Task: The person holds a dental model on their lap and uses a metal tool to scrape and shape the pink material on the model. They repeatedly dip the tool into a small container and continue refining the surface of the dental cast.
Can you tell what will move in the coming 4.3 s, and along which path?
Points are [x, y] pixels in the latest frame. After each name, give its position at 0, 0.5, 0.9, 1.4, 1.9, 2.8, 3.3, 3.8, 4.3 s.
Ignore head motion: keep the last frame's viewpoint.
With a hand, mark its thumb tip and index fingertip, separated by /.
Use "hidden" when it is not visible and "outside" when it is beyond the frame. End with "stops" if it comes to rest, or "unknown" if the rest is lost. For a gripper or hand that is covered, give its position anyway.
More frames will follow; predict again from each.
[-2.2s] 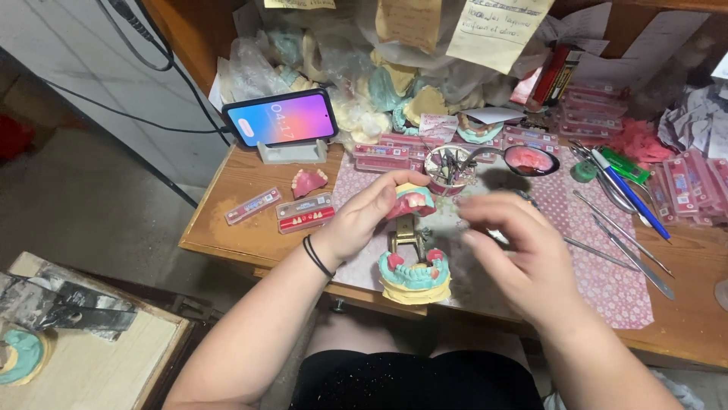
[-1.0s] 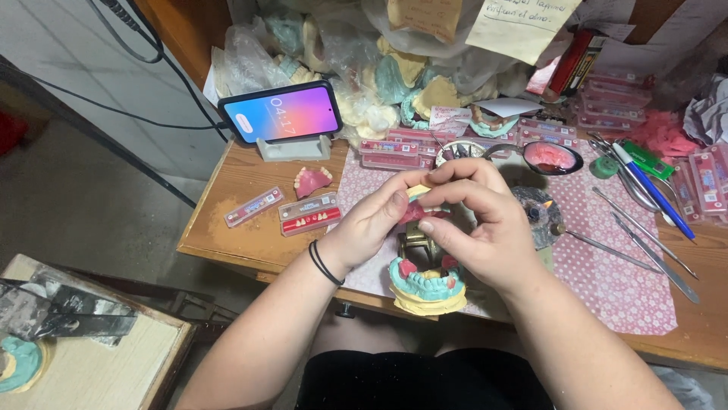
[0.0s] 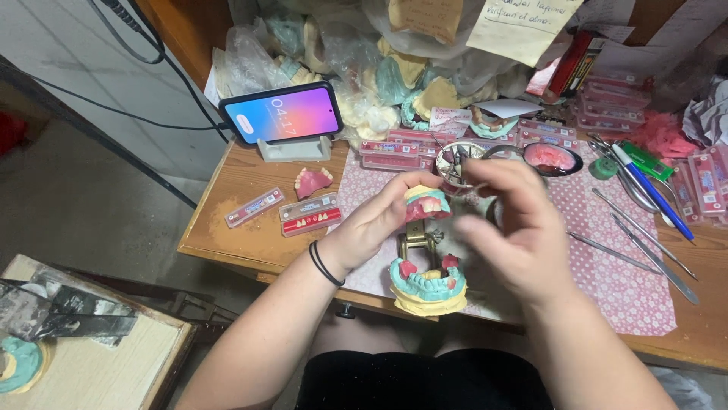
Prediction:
dental casts on a brass articulator: [427, 251] [431, 252] [450, 255] [454, 256] [450, 258] [452, 259] [455, 255] stops
metal wax carving tool: [614, 253] [599, 247] [592, 239] [642, 259] [641, 246] [613, 235] [618, 234] [546, 239] [558, 244]
left hand: [402, 201]/[438, 183] [443, 247]/[456, 185] [459, 238]/[479, 206] [459, 227]/[476, 200] [455, 226]/[465, 198] [452, 231]/[463, 203] [456, 229]/[465, 199] stops
right hand: [460, 220]/[470, 169] [600, 276]/[610, 271] [620, 272]/[613, 261] [623, 255]/[622, 236] [638, 243]/[624, 233] [635, 238]/[620, 232] [618, 232]/[601, 224] [561, 247]/[545, 239] [571, 251]/[557, 242]

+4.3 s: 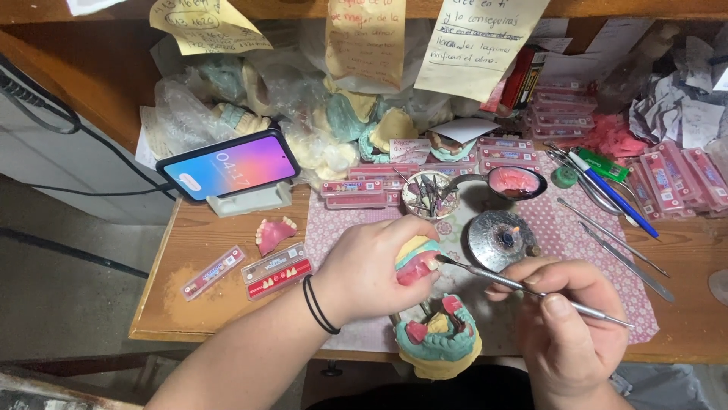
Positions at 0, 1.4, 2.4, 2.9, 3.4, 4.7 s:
metal wax carving tool: [535, 293] [528, 300] [506, 321] [534, 311] [611, 225] [489, 285]
left hand: [430, 274]/[431, 239] [426, 284]/[434, 246] [422, 285]/[436, 244] [428, 281]/[434, 243] [433, 281]/[439, 244] [432, 300]/[435, 254]
right hand: [549, 300]/[533, 289] [547, 312]/[523, 299] [514, 332]/[488, 308] [549, 319]/[525, 298] [611, 219]/[604, 214] [445, 377]/[476, 300]

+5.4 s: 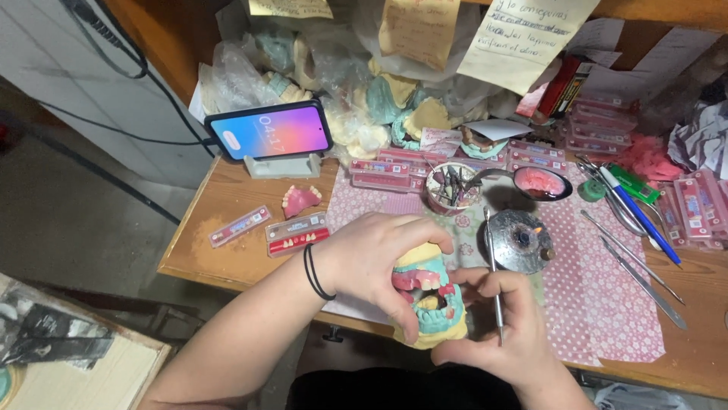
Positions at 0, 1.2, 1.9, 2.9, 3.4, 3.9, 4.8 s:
dental casts on a brass articulator: [428, 294] [425, 301] [419, 295] [416, 271] [410, 257] [419, 257] [419, 257]
metal wax carving tool: [495, 279] [497, 292] [501, 293] [574, 283] [597, 280] [593, 283] [562, 295]
left hand: [411, 339]/[444, 249] [419, 374]/[447, 262] [419, 365]/[390, 238] [427, 319]/[404, 258] [420, 299]/[406, 249] [309, 294]/[325, 281] [279, 248]/[282, 249]
right hand: [437, 358]/[486, 296] [436, 356]/[485, 299] [440, 355]/[483, 301] [472, 365]/[497, 288] [602, 286]/[588, 270] [608, 279]/[611, 276] [282, 320]/[312, 269]

